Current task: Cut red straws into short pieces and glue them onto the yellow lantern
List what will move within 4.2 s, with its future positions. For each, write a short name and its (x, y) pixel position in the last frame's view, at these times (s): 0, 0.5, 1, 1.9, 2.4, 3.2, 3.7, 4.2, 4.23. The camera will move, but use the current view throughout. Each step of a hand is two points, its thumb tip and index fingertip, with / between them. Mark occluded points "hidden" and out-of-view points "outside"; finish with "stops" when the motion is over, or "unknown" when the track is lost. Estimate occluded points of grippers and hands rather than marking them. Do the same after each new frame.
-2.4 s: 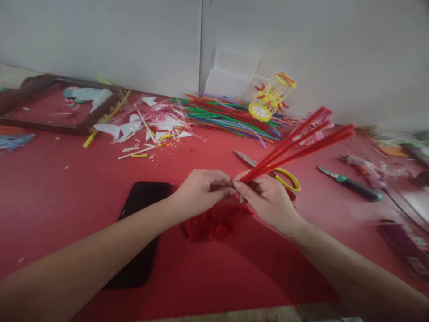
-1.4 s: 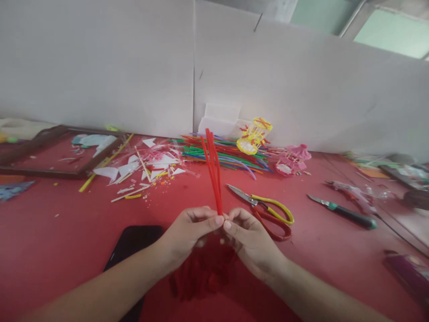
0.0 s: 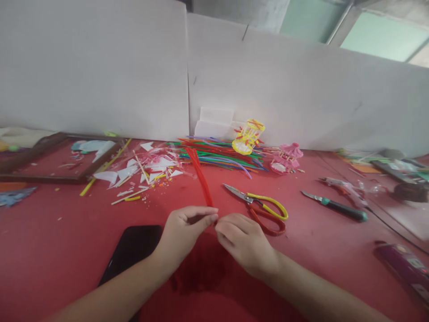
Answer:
bunch of long red straws: (202, 181) (207, 182) (214, 184) (207, 187) stops
left hand: (220, 218)/(218, 211) (220, 215)/(215, 212) (222, 220)/(219, 216) (220, 217)/(216, 214) (220, 213)/(203, 212) (223, 217)/(203, 211) (220, 213)/(203, 208) (221, 215)/(208, 212) (221, 215)/(209, 212)
right hand: (220, 229)/(214, 238) (214, 233)/(209, 228) (219, 235)/(209, 239) (223, 229)/(229, 220) (241, 235)/(241, 238) (221, 226)/(226, 230) (220, 228)/(220, 221) (217, 235)/(214, 228) (217, 235)/(214, 229)

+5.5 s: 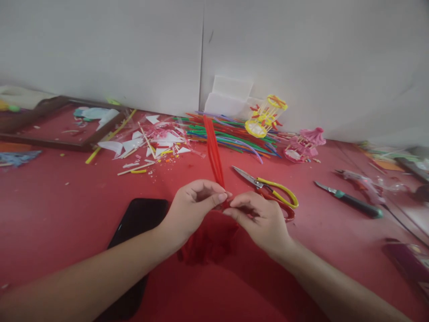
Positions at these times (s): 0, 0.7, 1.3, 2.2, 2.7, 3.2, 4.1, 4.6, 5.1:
bunch of long red straws: (214, 157) (221, 158) (220, 161) (225, 155) (223, 153) (222, 153) (234, 154) (239, 155) (241, 154)
scissors with yellow and red handles: (267, 187) (267, 187) (267, 187) (267, 187) (267, 188) (274, 197) (273, 215) (275, 217) (271, 219)
left hand: (229, 195)/(224, 195) (230, 198)/(226, 196) (232, 197)/(229, 191) (232, 202)/(233, 194) (228, 197)/(229, 187) (221, 193)/(224, 181) (224, 200)/(230, 185) (224, 202)/(232, 187) (220, 202)/(230, 187)
right hand: (226, 210)/(229, 210) (225, 212)/(233, 209) (233, 212)/(221, 211) (234, 216)/(221, 221) (292, 207)/(288, 205) (273, 209)/(284, 209) (269, 229)/(286, 223) (273, 232)/(289, 225) (273, 227)/(287, 224)

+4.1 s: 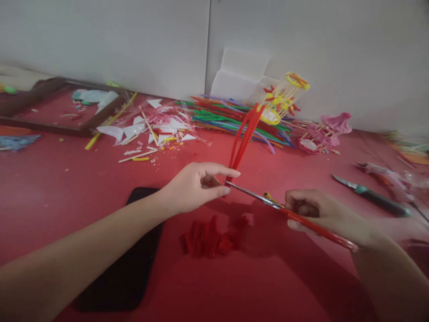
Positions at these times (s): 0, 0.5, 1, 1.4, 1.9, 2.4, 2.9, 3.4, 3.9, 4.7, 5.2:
bunch of long red straws: (244, 141) (250, 142) (253, 140) (248, 137) (262, 145) (255, 140) (247, 143) (252, 158) (253, 159) (252, 158) (248, 156)
scissors with yellow and red handles: (285, 210) (287, 212) (282, 213) (279, 210) (280, 213) (279, 211) (282, 186) (288, 192) stops
short red straw piece: hidden hidden hidden hidden hidden hidden (233, 199) (244, 213) (244, 215) (244, 217) (251, 216)
left hand: (232, 192)/(238, 176) (232, 194)/(241, 178) (227, 194)/(239, 178) (226, 191)/(237, 175) (234, 201)/(245, 187) (232, 199)/(244, 180) (240, 204)/(245, 178) (251, 219)/(254, 192) (249, 220)/(254, 192) (249, 221)/(252, 192) (247, 219)/(248, 188)
right hand: (281, 225)/(299, 219) (285, 228)/(301, 221) (284, 222)/(299, 220) (274, 220)/(293, 218) (274, 232)/(292, 227) (273, 227)/(297, 224) (294, 198)/(291, 192) (236, 233)/(241, 211) (242, 224)/(242, 210) (241, 228)/(242, 210) (248, 226)/(248, 206)

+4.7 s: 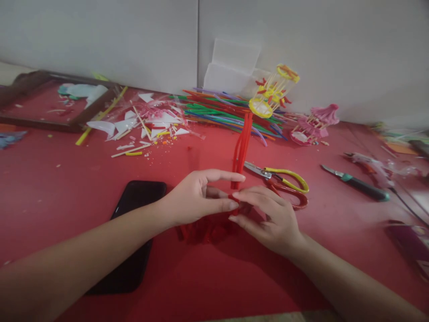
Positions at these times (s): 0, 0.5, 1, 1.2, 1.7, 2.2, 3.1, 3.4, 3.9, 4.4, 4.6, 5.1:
bunch of long red straws: (242, 149) (238, 148) (253, 169) (248, 166) (246, 153) (250, 144) (250, 149) (253, 162) (276, 171) (271, 168) (245, 145) (213, 156)
short red straw piece: (235, 205) (242, 203) (262, 197) (256, 198) (235, 198) hidden hidden (245, 190) hidden hidden hidden (245, 189)
left hand: (239, 207)/(244, 181) (237, 206)/(239, 178) (235, 235)/(243, 204) (236, 202)/(242, 194) (239, 210)/(240, 186) (239, 205)/(243, 186) (236, 193)/(238, 190) (238, 201)/(223, 187) (245, 204)/(231, 193) (241, 207)/(232, 192) (236, 193)/(236, 189) (237, 200)/(237, 194)
right hand: (233, 215)/(233, 198) (239, 213)/(238, 194) (257, 208)/(259, 187) (250, 207)/(253, 188) (236, 208)/(233, 196) (237, 199)/(239, 199) (245, 188)/(238, 187) (246, 189)/(239, 184) (236, 202)/(237, 203) (235, 201)/(235, 200) (237, 202)/(244, 195) (234, 205)/(230, 204)

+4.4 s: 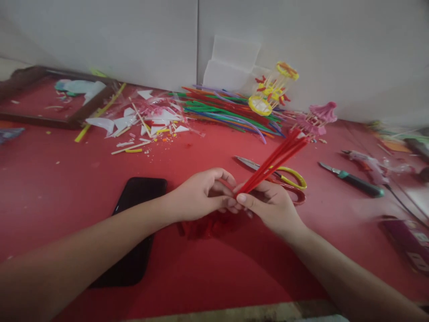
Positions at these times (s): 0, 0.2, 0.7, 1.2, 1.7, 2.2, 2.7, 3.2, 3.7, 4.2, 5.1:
bunch of long red straws: (271, 165) (245, 142) (213, 152) (235, 154) (225, 158) (232, 150) (230, 152) (226, 156) (212, 147) (226, 150) (229, 157)
short red straw piece: hidden hidden (245, 185) (245, 185) (245, 185) (245, 185) (245, 185) (245, 185) (240, 189) (236, 192) (235, 198)
left hand: (241, 202)/(232, 188) (236, 189)/(236, 185) (237, 196)/(237, 190) (246, 198)/(237, 199) (247, 195)/(236, 199) (245, 190)/(243, 197) (243, 190)/(238, 196) (244, 190)/(239, 196) (232, 175)/(228, 179) (242, 186)/(234, 190) (247, 194)/(233, 197)
right hand: (235, 197)/(235, 196) (237, 198)/(244, 190) (234, 201)/(230, 200) (238, 210)/(234, 219) (239, 203)/(236, 204) (238, 206)/(229, 208) (237, 208)/(229, 209) (235, 201)/(243, 203) (247, 184)/(248, 177) (239, 189)/(238, 192) (242, 196)/(239, 196)

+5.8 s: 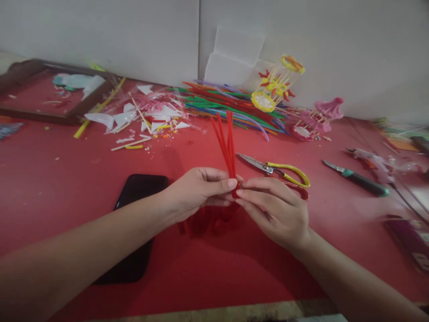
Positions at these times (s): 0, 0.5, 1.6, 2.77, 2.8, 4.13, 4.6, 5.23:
bunch of long red straws: (227, 151) (232, 151) (218, 142) (233, 141) (232, 142) (230, 130) (238, 134) (249, 127)
scissors with yellow and red handles: (276, 171) (276, 171) (276, 171) (276, 171) (276, 171) hidden (280, 194) (281, 194)
left hand: (243, 183)/(238, 188) (244, 185)/(241, 186) (244, 185)/(235, 192) (244, 187)/(242, 177) (244, 187)/(242, 177) (224, 171)/(229, 161) (225, 178)/(232, 167) (225, 178)/(238, 167)
right hand: (242, 200)/(235, 196) (242, 198)/(237, 195) (243, 194)/(245, 193) (239, 198)/(233, 201) (239, 198)/(233, 200) unknown

